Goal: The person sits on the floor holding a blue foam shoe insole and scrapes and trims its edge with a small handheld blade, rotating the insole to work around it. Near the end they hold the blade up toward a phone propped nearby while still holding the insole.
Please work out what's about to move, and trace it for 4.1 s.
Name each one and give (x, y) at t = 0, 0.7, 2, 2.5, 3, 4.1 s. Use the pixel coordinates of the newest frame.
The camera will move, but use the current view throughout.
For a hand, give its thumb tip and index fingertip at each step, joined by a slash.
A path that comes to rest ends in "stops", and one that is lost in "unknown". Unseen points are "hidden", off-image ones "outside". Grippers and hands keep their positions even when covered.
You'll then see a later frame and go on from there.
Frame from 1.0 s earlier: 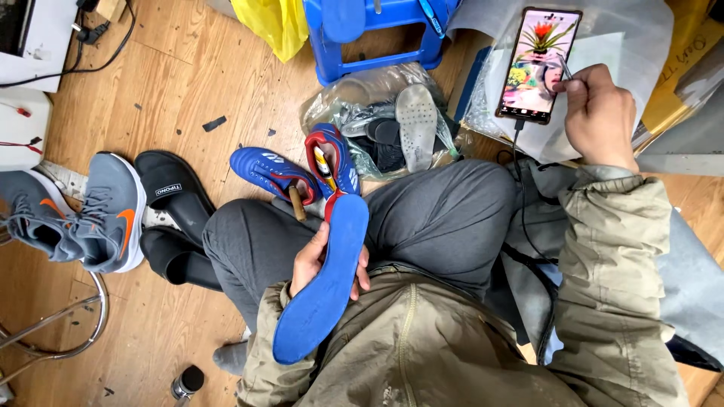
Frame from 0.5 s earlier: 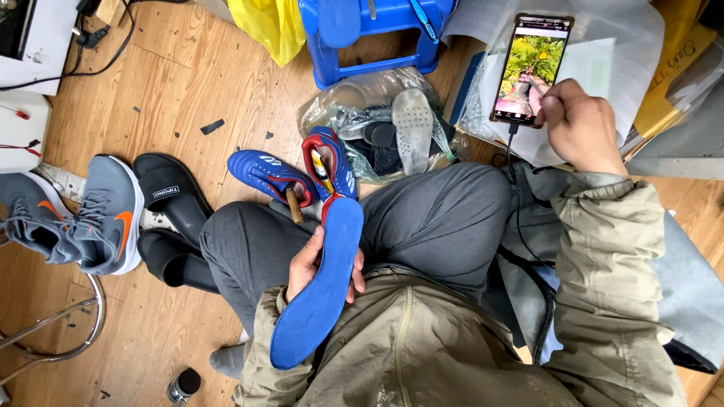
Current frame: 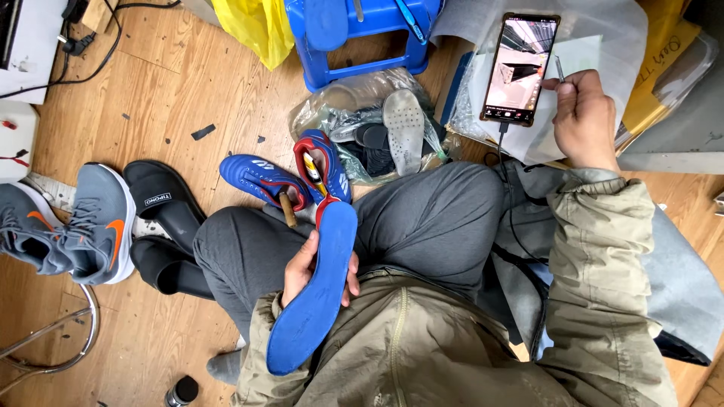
small metal blade: (560, 70) (580, 75) (560, 87) (539, 85) (532, 95) (521, 97)
right hand: (567, 87)/(564, 91) (580, 92)/(580, 97) (562, 103)/(560, 109) (543, 100)/(542, 107) (535, 110)/(536, 116) (528, 111)/(530, 116)

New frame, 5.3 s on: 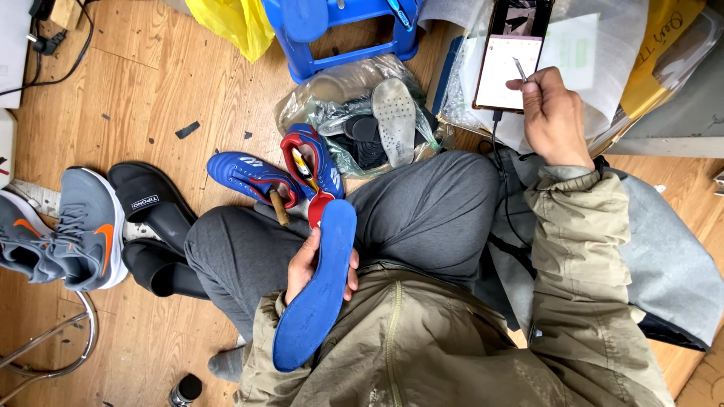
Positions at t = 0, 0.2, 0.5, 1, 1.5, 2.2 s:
small metal blade: (520, 71) (549, 59) (545, 65) (531, 69) (514, 74) (538, 63)
right hand: (528, 83)/(529, 89) (552, 73)/(553, 83) (550, 81)/(551, 88) (539, 83)/(540, 91) (525, 86)/(524, 91) (544, 79)/(546, 86)

